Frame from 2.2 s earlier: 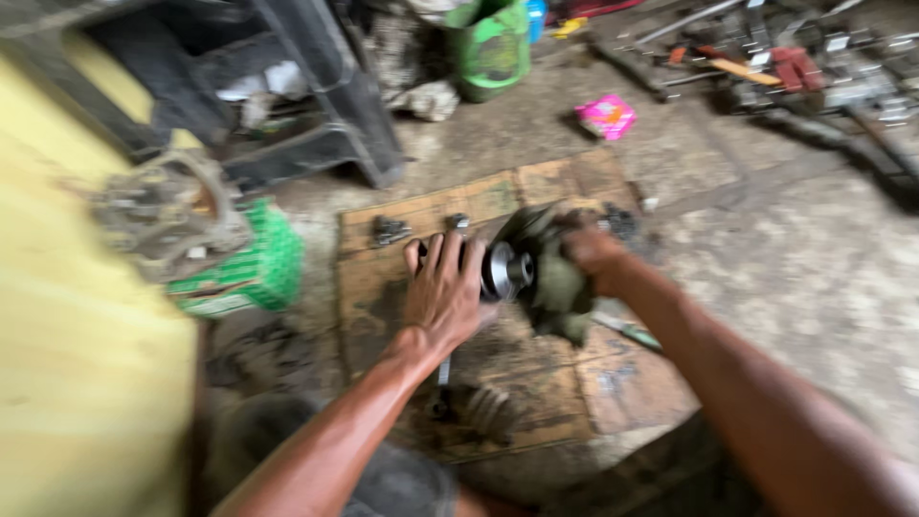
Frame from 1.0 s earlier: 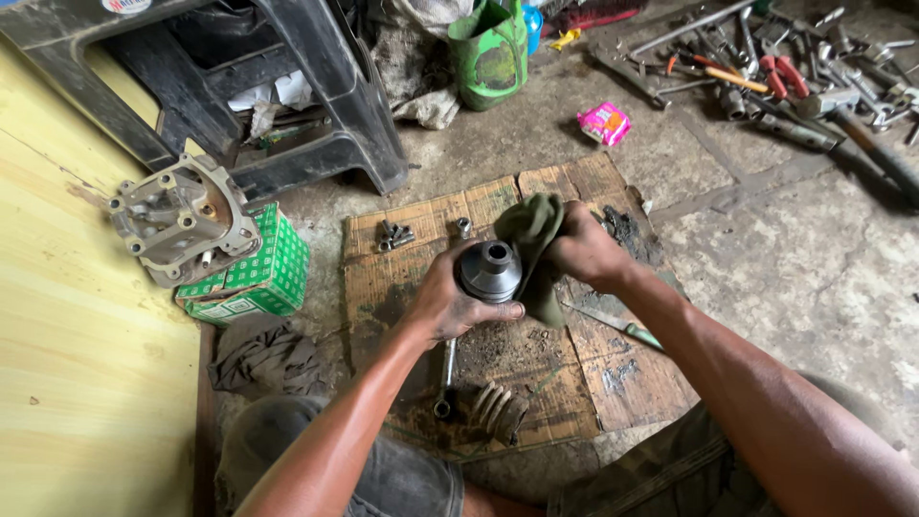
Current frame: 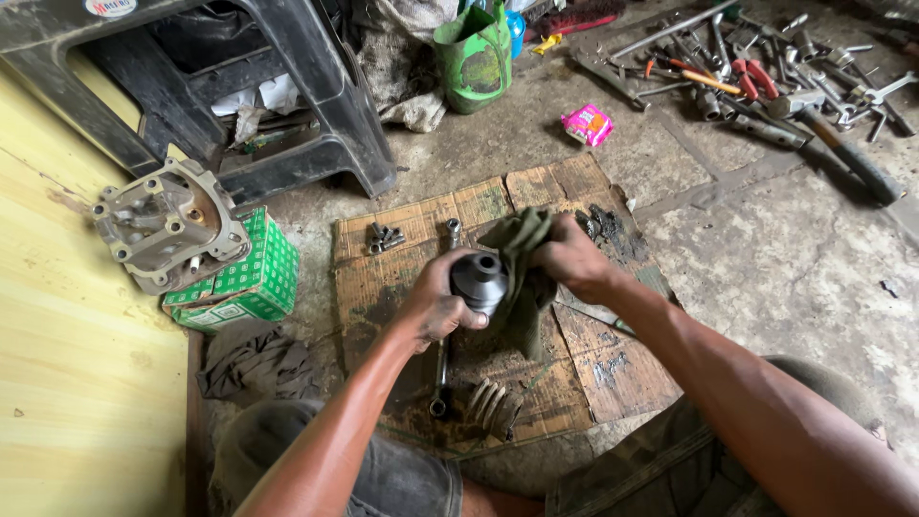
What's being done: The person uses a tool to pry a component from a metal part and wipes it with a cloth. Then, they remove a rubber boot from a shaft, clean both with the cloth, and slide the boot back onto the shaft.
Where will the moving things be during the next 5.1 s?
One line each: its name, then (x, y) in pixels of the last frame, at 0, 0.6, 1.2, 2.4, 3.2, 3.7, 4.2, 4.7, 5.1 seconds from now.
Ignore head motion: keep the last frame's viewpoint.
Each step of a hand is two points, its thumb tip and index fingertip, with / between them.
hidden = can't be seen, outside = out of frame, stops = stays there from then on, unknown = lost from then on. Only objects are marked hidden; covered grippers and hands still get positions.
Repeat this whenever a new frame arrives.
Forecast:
ribbed cylindrical metal part: (478, 280) (485, 271) (468, 289) (472, 310) (465, 311) (474, 300) (468, 304) (460, 335) (460, 317)
olive green cloth: (523, 273) (519, 280) (507, 301) (504, 305) (490, 320) (524, 310) (509, 297) (489, 309) (515, 328)
left hand: (488, 311)/(493, 273) (501, 302)/(490, 253) (494, 310)/(478, 281) (466, 333)/(464, 286) (452, 323)/(460, 284) (476, 331)/(470, 290) (483, 317)/(482, 305) (464, 322)/(485, 316) (504, 352)/(497, 335)
right hand: (529, 258)/(527, 235) (513, 263)/(502, 248) (497, 280)/(483, 270) (499, 301)/(495, 307) (500, 300)/(487, 309) (533, 273)/(522, 277) (514, 289)/(501, 281) (492, 298)/(490, 293) (495, 300)/(492, 299)

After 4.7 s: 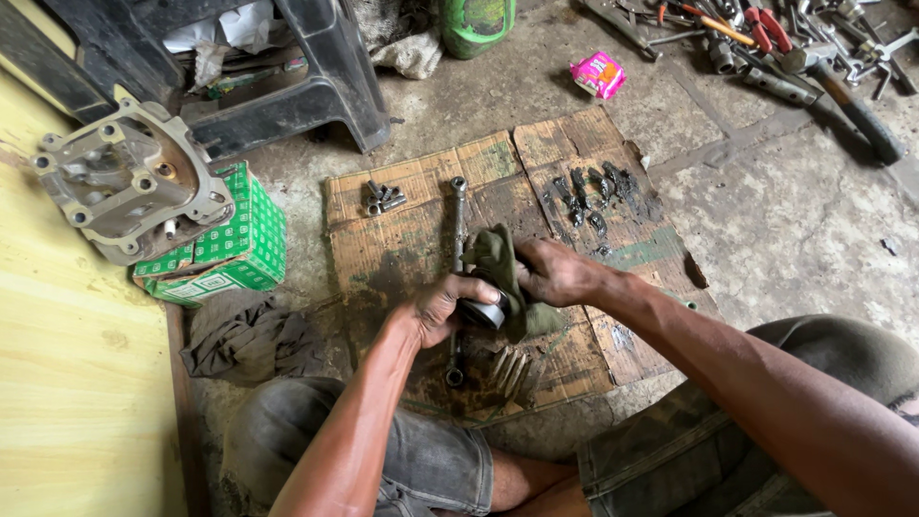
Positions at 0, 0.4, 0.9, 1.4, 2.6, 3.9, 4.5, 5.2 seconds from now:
ribbed cylindrical metal part: (481, 307) (480, 288) (480, 264) (476, 268) hidden hidden hidden hidden
olive green cloth: (505, 279) (532, 298) (515, 279) (510, 275) (506, 248) (499, 257) (509, 250) (491, 251)
left hand: (489, 293)/(504, 285) (520, 322)/(510, 305) (501, 285)/(484, 244) (495, 252)/(486, 248) (535, 229)/(503, 212) (482, 209)/(501, 240) (481, 202)/(502, 224) (494, 206)/(499, 236)
right hand: (510, 267)/(504, 262) (512, 268)/(505, 268) (509, 253)/(493, 235) (528, 273)/(513, 254) (531, 247)/(534, 239) (510, 275)/(500, 256) (516, 274)/(516, 258) (509, 278)/(494, 254)

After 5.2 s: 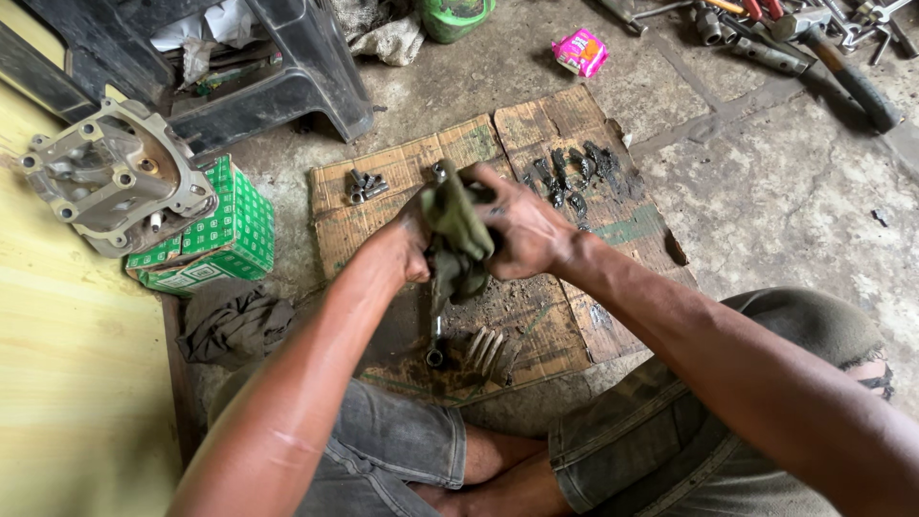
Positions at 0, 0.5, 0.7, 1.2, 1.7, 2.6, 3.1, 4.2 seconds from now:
ribbed cylindrical metal part: hidden hidden hidden hidden hidden (440, 230) (449, 234) (466, 225)
olive green cloth: (455, 230) (479, 213) (495, 232) (454, 239) (485, 238) (542, 162) (543, 187) (495, 234)
left hand: (462, 186)/(466, 215) (448, 185)/(457, 181) (479, 195)/(474, 191) (448, 190)/(459, 223) (458, 202)/(464, 221) (442, 225)/(418, 194) (477, 262)/(449, 212) (466, 236)/(460, 199)
right hand: (475, 255)/(457, 232) (492, 225)/(481, 198) (500, 202)/(507, 205) (477, 274)/(455, 242) (496, 246)/(487, 224) (559, 141)/(546, 125) (551, 156)/(540, 148) (491, 214)/(485, 211)

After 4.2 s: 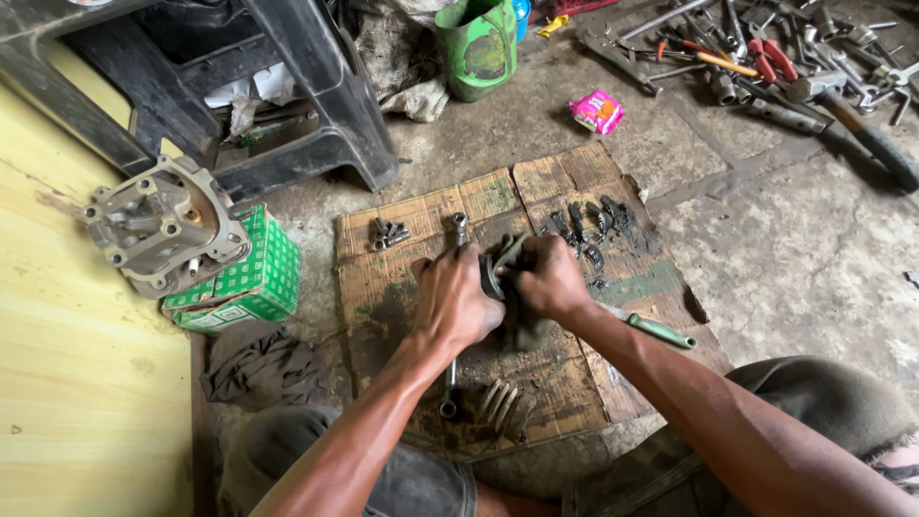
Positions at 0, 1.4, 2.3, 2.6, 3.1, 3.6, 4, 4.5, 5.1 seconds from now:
ribbed cylindrical metal part: (488, 279) (476, 292) (503, 269) (506, 278) (511, 293) (486, 250) (494, 256) (503, 263) (514, 272)
olive green cloth: (517, 287) (517, 265) (538, 279) (523, 280) (520, 294) (513, 301) (488, 218) (516, 269) (532, 297)
left hand: (488, 290)/(483, 254) (487, 266)/(512, 279) (513, 315)/(517, 292) (528, 294)/(496, 208) (482, 284)/(527, 243) (495, 280)/(500, 252) (498, 278)/(509, 283) (516, 252)/(521, 253) (514, 278)/(523, 249)
right hand: (513, 268)/(507, 264) (513, 269)/(511, 219) (536, 260)/(522, 240) (533, 254)/(529, 241) (534, 252)/(543, 250) (516, 264)/(522, 246) (503, 311)/(505, 288) (525, 255)/(522, 248) (532, 242)/(539, 242)

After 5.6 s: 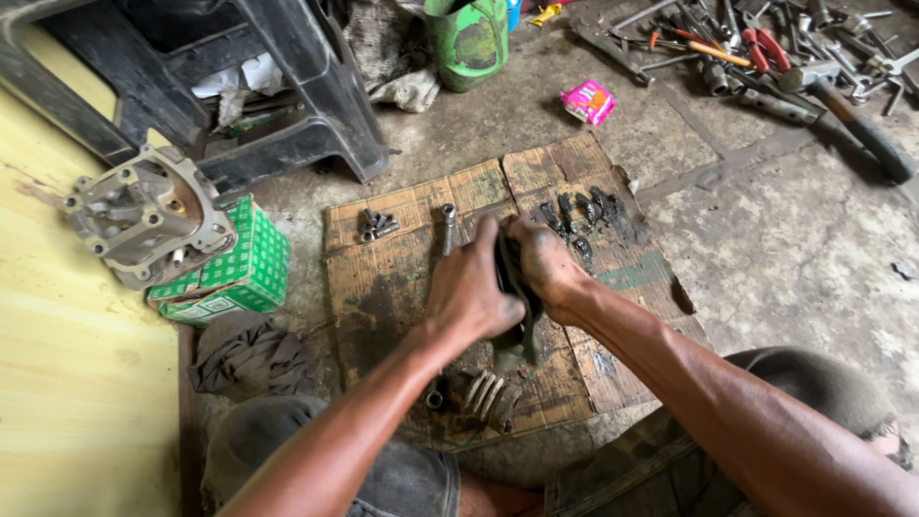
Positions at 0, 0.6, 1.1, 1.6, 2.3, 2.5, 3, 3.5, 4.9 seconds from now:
ribbed cylindrical metal part: (505, 269) (512, 261) (518, 255) (466, 254) (460, 284) (458, 277) (445, 275) (468, 278) (412, 204)
olive green cloth: (520, 299) (486, 227) (536, 266) (566, 235) (617, 313) (594, 282) (560, 210) (547, 246) (519, 272)
left hand: (502, 286)/(494, 237) (517, 284)/(527, 275) (505, 280)/(514, 233) (499, 298)/(472, 236) (491, 323)/(476, 259) (488, 322)/(467, 257) (471, 313)/(451, 252) (481, 323)/(488, 263) (410, 206)/(434, 172)
right hand: (515, 232)/(505, 249) (500, 242)/(502, 239) (527, 210)/(497, 226) (592, 156)/(575, 160) (561, 287)/(558, 273) (578, 243)/(568, 224) (595, 211)/(586, 192) (561, 194)/(541, 207) (567, 201)/(541, 210)

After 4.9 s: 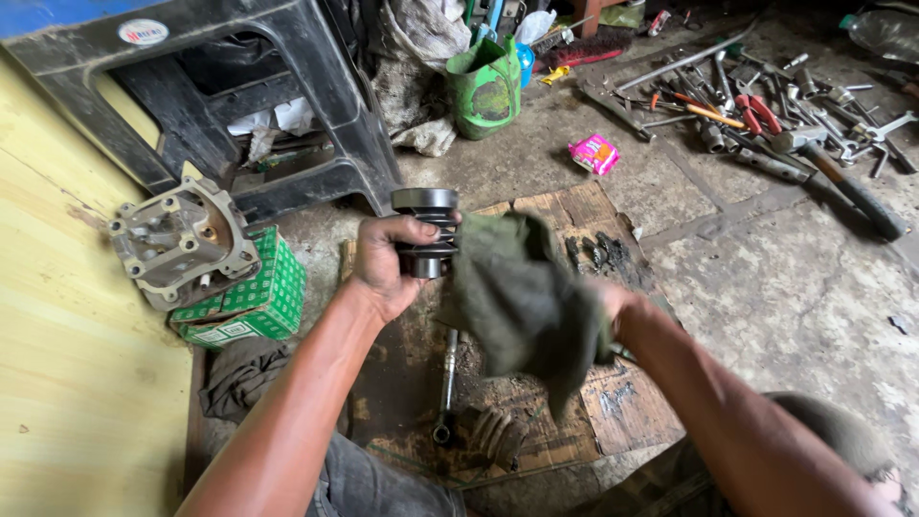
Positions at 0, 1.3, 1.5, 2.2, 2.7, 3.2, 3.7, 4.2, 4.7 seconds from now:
ribbed cylindrical metal part: (427, 233) (478, 269) (491, 274) (495, 256) (498, 235) (453, 260) (448, 259) (468, 260) (461, 229)
olive green cloth: (524, 302) (505, 280) (509, 285) (525, 275) (523, 235) (535, 275) (491, 269) (488, 282) (498, 316)
left hand: (425, 234)/(448, 204) (456, 305)/(455, 295) (460, 294)/(459, 279) (481, 263)/(496, 239) (494, 201)/(511, 230) (443, 254)/(455, 238) (437, 243)/(457, 238) (473, 239)/(483, 253) (486, 246)/(481, 219)
right hand: (570, 235)/(546, 243) (496, 320)/(498, 306) (514, 324)/(500, 321) (534, 258)/(506, 271) (533, 252)/(518, 258) (568, 246)/(557, 247) (508, 293)/(506, 292) (507, 300)/(514, 305) (545, 256)/(503, 260)

